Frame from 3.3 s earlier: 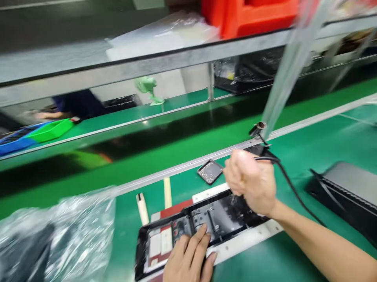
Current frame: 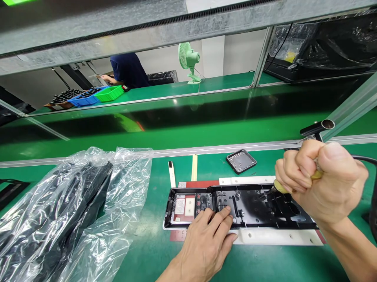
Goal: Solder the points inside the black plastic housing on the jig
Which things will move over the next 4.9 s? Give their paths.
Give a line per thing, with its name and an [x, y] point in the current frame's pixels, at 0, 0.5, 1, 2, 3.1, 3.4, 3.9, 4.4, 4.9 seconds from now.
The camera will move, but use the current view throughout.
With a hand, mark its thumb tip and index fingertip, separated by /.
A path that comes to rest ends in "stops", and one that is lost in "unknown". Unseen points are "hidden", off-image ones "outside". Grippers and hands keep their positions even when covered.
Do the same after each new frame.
right hand: [307, 145]/[312, 174] [310, 141]/[313, 174] [312, 144]/[315, 175] [316, 144]/[316, 176] [307, 148]/[314, 177] [307, 147]/[313, 178] [311, 144]/[312, 177] [312, 146]/[314, 178] [310, 148]/[315, 179]

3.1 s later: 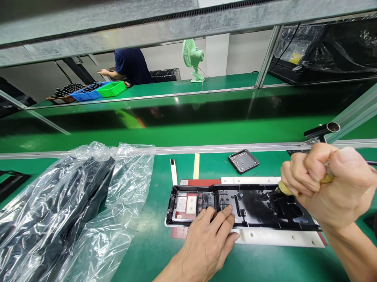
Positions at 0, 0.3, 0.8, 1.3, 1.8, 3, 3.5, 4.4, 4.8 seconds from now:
right hand: [318, 149]/[322, 179] [319, 148]/[322, 179] [323, 145]/[321, 178] [323, 147]/[323, 180] [321, 149]/[324, 181] [325, 149]/[322, 182] [324, 147]/[322, 182] [325, 147]/[323, 182] [322, 148]/[322, 180]

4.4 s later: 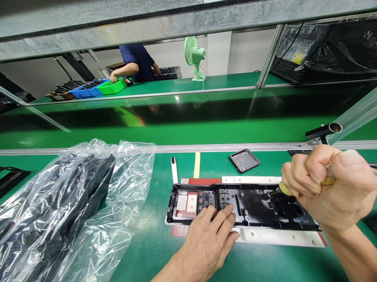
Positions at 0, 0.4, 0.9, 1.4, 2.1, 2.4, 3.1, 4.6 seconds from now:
yellow-handled soldering iron: [297, 183] [297, 183] [297, 183] [297, 183] [301, 184] [304, 185] [304, 183] [315, 203]

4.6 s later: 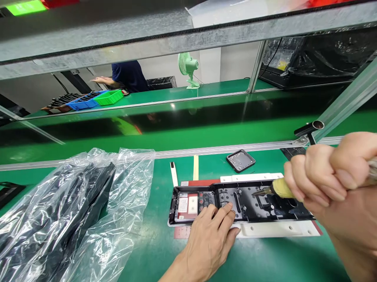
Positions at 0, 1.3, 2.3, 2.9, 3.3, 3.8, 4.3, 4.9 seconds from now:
yellow-handled soldering iron: [297, 186] [255, 198] [264, 193] [259, 190] [259, 189] [259, 189] [261, 187] [262, 187]
right hand: outside/[352, 183] [264, 158]/[271, 188] [264, 162]/[264, 195] [260, 164]/[263, 195] [260, 163]/[263, 195] [261, 161]/[264, 193] stops

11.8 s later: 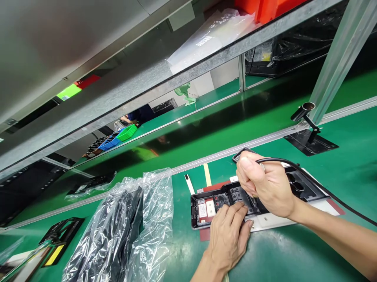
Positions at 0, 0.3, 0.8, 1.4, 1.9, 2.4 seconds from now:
right hand: [239, 160]/[253, 183] [238, 160]/[253, 184] [239, 159]/[253, 183] [239, 161]/[253, 184] [244, 161]/[236, 168] [238, 164]/[239, 184]

